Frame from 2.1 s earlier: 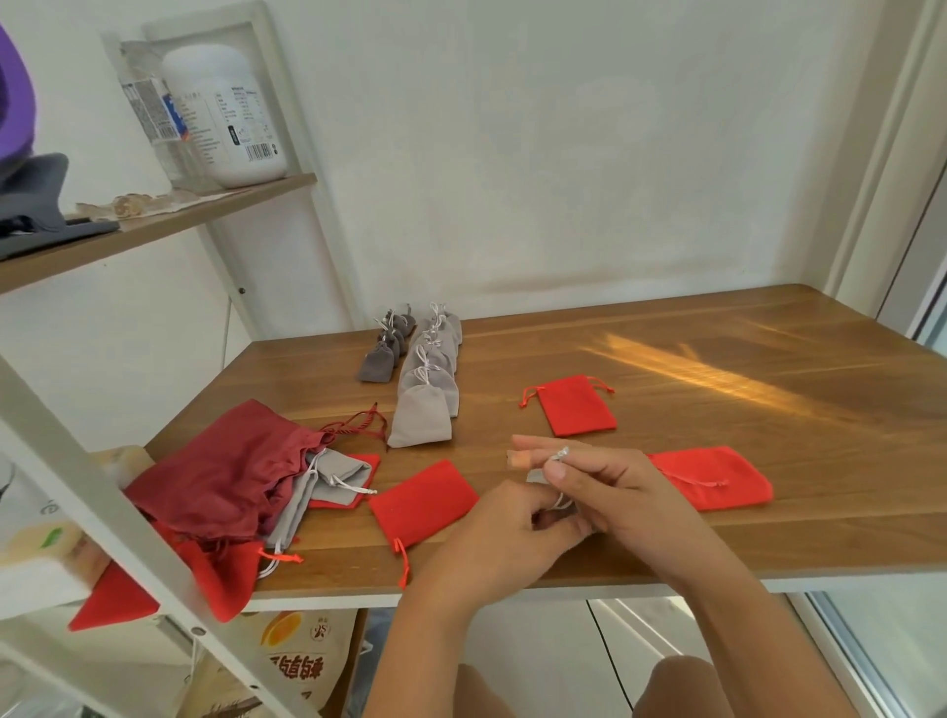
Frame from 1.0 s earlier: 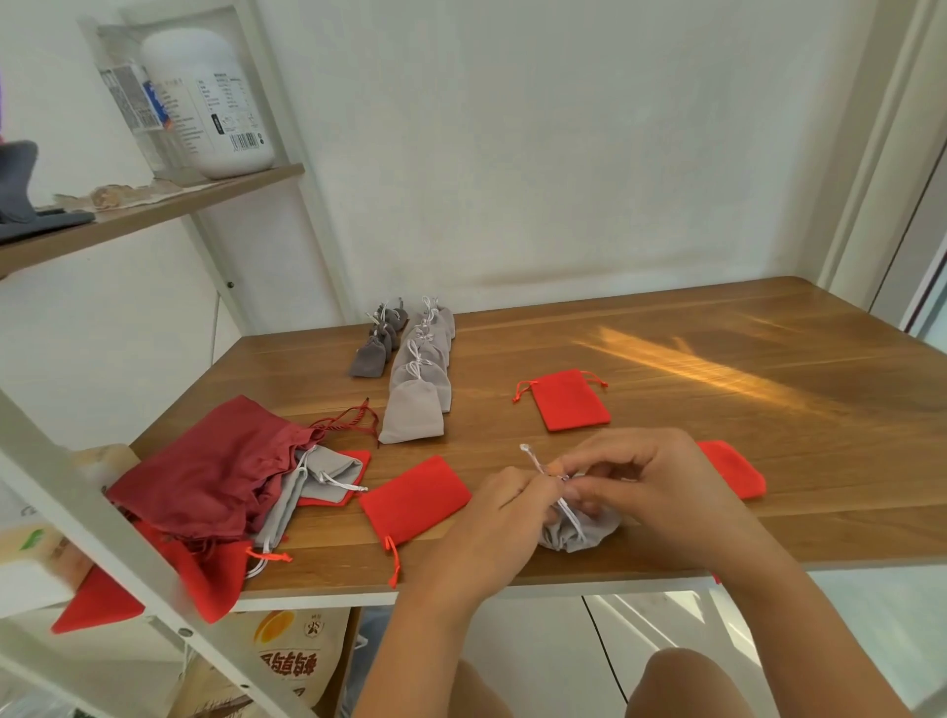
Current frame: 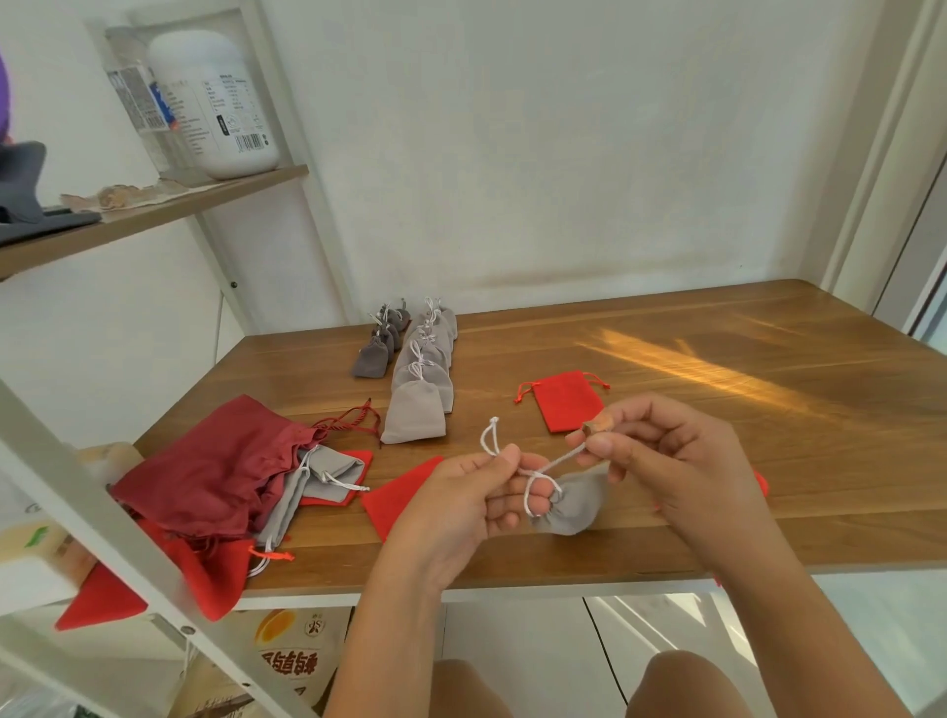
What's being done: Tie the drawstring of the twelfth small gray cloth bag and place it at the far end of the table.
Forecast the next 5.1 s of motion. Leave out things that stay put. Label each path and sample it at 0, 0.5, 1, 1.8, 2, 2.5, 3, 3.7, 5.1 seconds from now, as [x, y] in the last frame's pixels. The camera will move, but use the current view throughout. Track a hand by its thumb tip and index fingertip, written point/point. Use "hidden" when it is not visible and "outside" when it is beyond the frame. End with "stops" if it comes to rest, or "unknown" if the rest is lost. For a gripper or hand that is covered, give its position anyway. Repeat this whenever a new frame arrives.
small gray drawstring bag: [573, 503] [545, 448] [570, 481] [569, 510] [588, 494] [550, 463] [496, 413] [501, 541] [530, 469]
left hand: [522, 446]/[552, 468] [511, 448]/[529, 432] [542, 475]/[547, 474] [544, 453]/[545, 436] [544, 456]/[544, 443] [514, 439]/[516, 450] [487, 472]/[488, 494] [486, 464]/[490, 460] [492, 439]/[518, 458]
right hand: [595, 444]/[591, 435] [583, 487]/[584, 475] [548, 502]/[557, 467] [555, 454]/[548, 456] [589, 420]/[588, 423] [586, 417]/[563, 427] [588, 434]/[567, 447] [536, 453]/[517, 440] [496, 464]/[482, 430]

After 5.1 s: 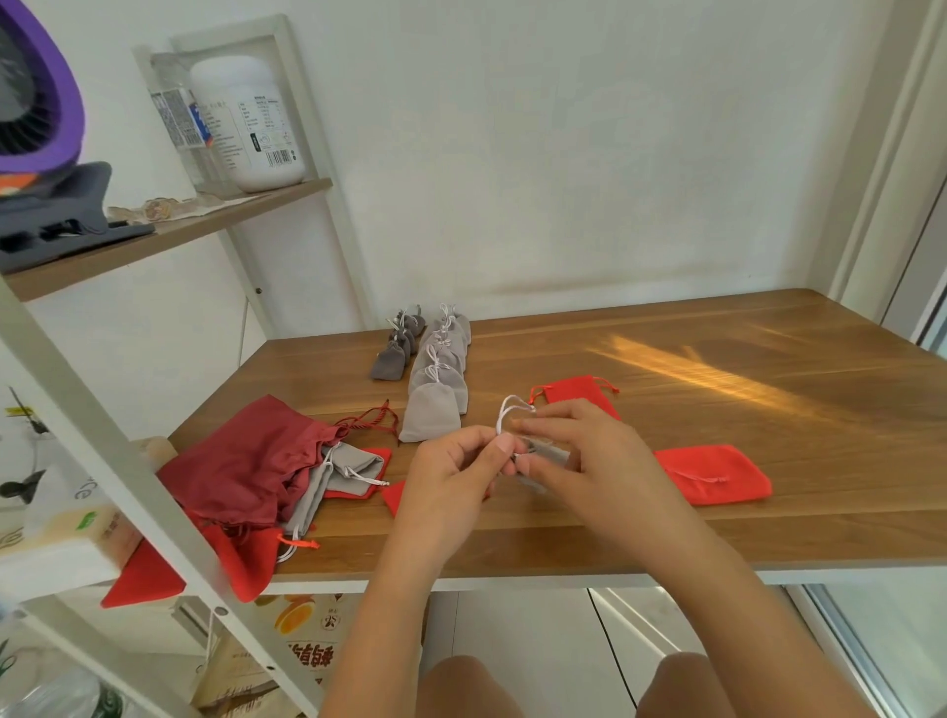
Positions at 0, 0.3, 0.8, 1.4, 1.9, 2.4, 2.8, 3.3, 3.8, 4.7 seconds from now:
small gray drawstring bag: [543, 463] [542, 493] [520, 474] [524, 531] [527, 519] [514, 513] [524, 510] [531, 518] [501, 517] [527, 543]
left hand: [507, 435]/[531, 452] [507, 440]/[528, 446] [511, 473]/[508, 457] [506, 458]/[505, 446] [510, 458]/[518, 449] [515, 450]/[523, 435] [515, 471]/[516, 463] [530, 487]/[536, 473] [486, 426]/[503, 439] [512, 479]/[509, 480]
right hand: [511, 458]/[498, 426] [520, 456]/[499, 449] [521, 454]/[506, 461] [520, 460]/[516, 466] [520, 460]/[524, 461] [527, 464]/[563, 442] [540, 449]/[523, 429] [522, 456]/[515, 441] [519, 451]/[511, 450] [510, 455]/[501, 454]

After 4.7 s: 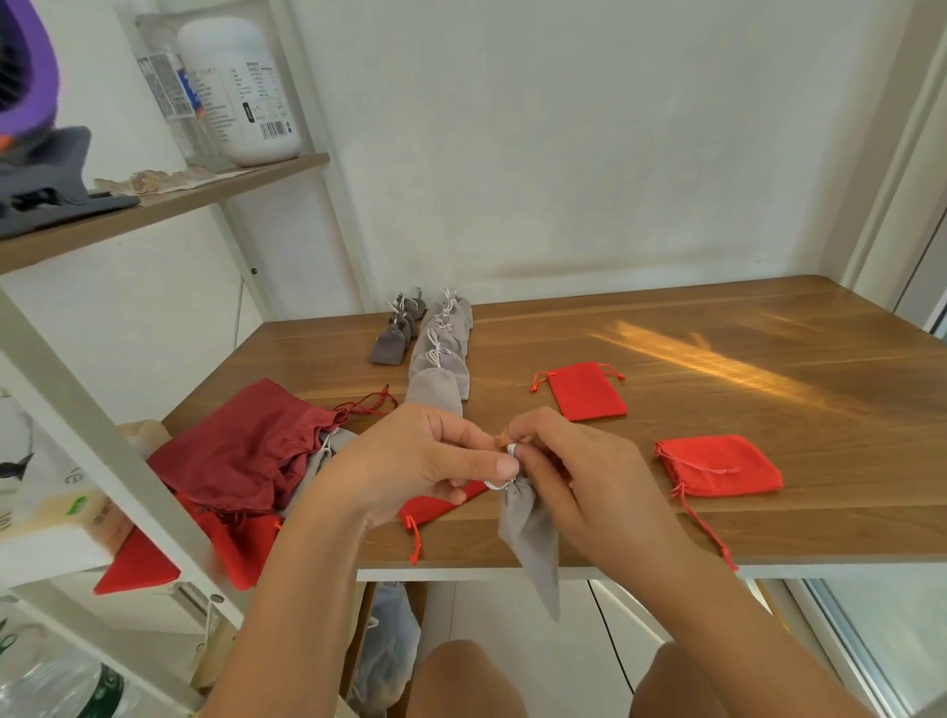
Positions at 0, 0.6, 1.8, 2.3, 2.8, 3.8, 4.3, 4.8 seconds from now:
small gray drawstring bag: [533, 536] [520, 494] [538, 424] [593, 499] [615, 521] [567, 552] [567, 504] [571, 494]
left hand: [519, 470]/[514, 470] [517, 442]/[522, 461] [520, 447]/[526, 438] [544, 472]/[553, 459] [551, 465]/[560, 458] [544, 452]/[545, 440] [531, 458]/[522, 467] [520, 456]/[513, 461]
right hand: [517, 445]/[507, 443] [521, 454]/[525, 444] [515, 476]/[522, 468] [540, 476]/[537, 448] [542, 477]/[562, 482] [554, 472]/[599, 452] [573, 450]/[606, 445] [545, 465]/[561, 427]

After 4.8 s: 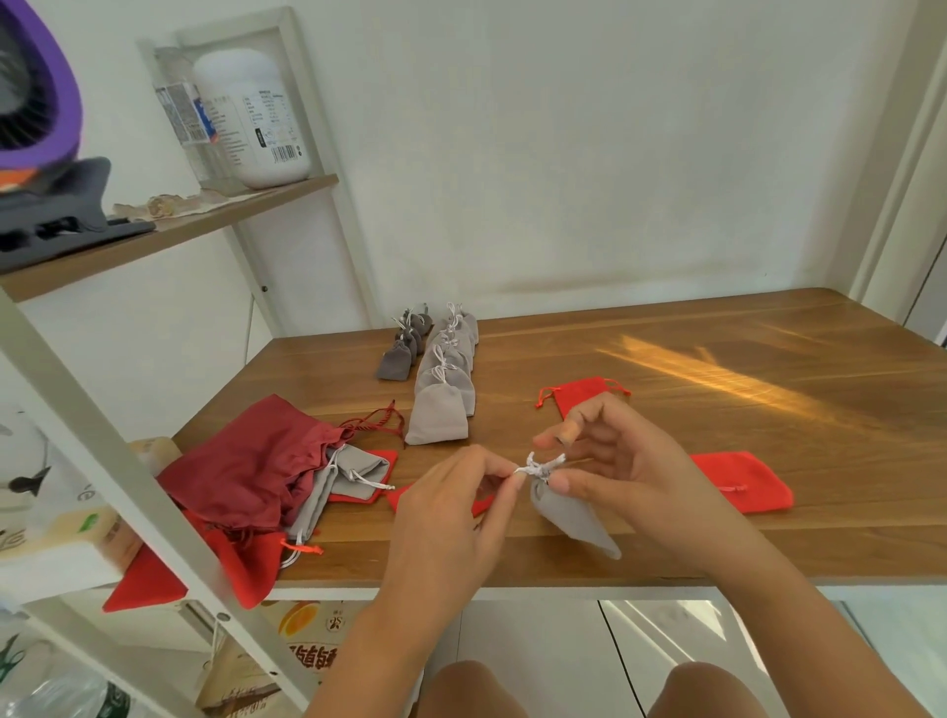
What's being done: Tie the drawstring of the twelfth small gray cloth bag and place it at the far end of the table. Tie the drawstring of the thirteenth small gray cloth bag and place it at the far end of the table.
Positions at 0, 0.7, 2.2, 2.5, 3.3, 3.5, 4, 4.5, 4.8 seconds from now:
small gray drawstring bag: [573, 515] [544, 511] [416, 435] [442, 434] stops
small gray drawstring bag: [358, 472] [358, 472] [358, 472] [359, 476] [408, 398] [424, 455] [440, 497] [422, 493] [426, 430]
small red drawstring bag: [476, 505] [476, 505] [364, 420] [303, 425] [315, 436] [304, 447] stops
left hand: [524, 474]/[518, 479] [527, 467]/[529, 482] [359, 424]/[357, 430] [285, 436]/[259, 425] [305, 421]/[308, 407] [360, 410]/[387, 410] [371, 437]/[421, 461] [365, 406]/[409, 407] [304, 384]/[334, 394]
right hand: [549, 483]/[566, 445] [567, 458]/[563, 458] [445, 387]/[436, 381] [357, 493]/[341, 451] [446, 383]/[437, 381] [454, 416]/[444, 414] [460, 465]/[453, 462] [485, 475]/[481, 493] [536, 448]/[522, 458]

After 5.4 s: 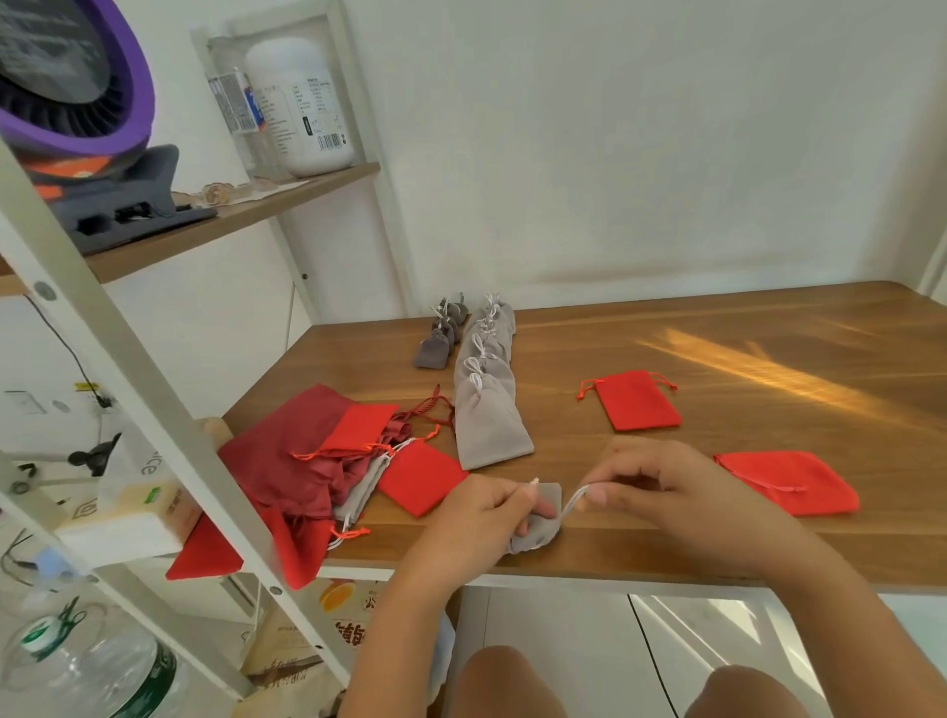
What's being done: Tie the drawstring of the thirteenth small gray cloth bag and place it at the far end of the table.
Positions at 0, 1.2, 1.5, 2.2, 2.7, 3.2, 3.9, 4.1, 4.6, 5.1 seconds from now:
small gray drawstring bag: [537, 521] [536, 501] [547, 506] [550, 509] [549, 514] [557, 497] [555, 505] [546, 506] [541, 502] [547, 497]
left hand: [535, 480]/[554, 533] [517, 466]/[526, 514] [546, 475]/[546, 517] [533, 445]/[551, 492] [544, 444]/[560, 497] [542, 460]/[568, 470] [519, 482]/[531, 481] [527, 473]/[531, 468] [543, 462]/[537, 458] [539, 455]/[548, 445]
right hand: [582, 495]/[571, 507] [557, 514]/[552, 511] [577, 490]/[548, 482] [549, 482]/[543, 455] [542, 487]/[545, 472] [573, 462]/[575, 462] [539, 525]/[553, 509] [541, 485]/[548, 484] [549, 482]/[525, 452] [566, 460]/[551, 453]

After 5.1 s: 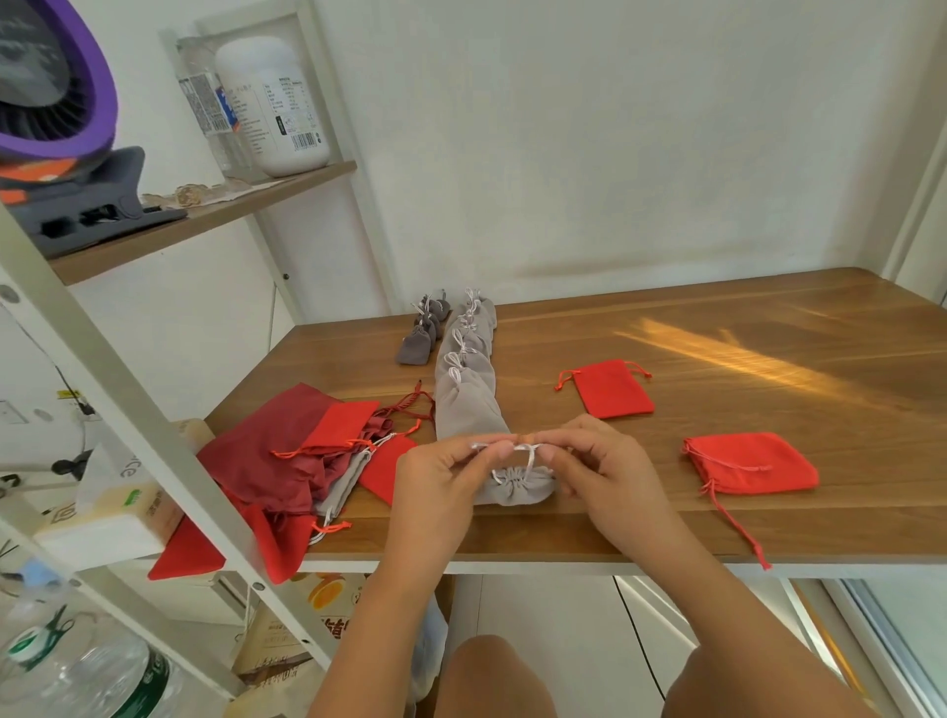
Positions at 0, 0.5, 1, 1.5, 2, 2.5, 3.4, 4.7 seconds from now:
small gray drawstring bag: [516, 483] [531, 472] [505, 484] [557, 540] [553, 544] [571, 538] [546, 458] [559, 533]
left hand: [511, 443]/[519, 434] [451, 462]/[469, 484] [455, 418]/[487, 454] [531, 460]/[524, 517] [531, 447]/[552, 488] [532, 429]/[566, 479] [524, 484]/[523, 469] [542, 451]/[528, 449]
right hand: [539, 448]/[521, 441] [594, 453]/[576, 461] [561, 466]/[541, 474] [521, 434]/[506, 440] [521, 424]/[507, 425] [528, 457]/[517, 418] [569, 453]/[566, 441] [555, 465]/[538, 450]

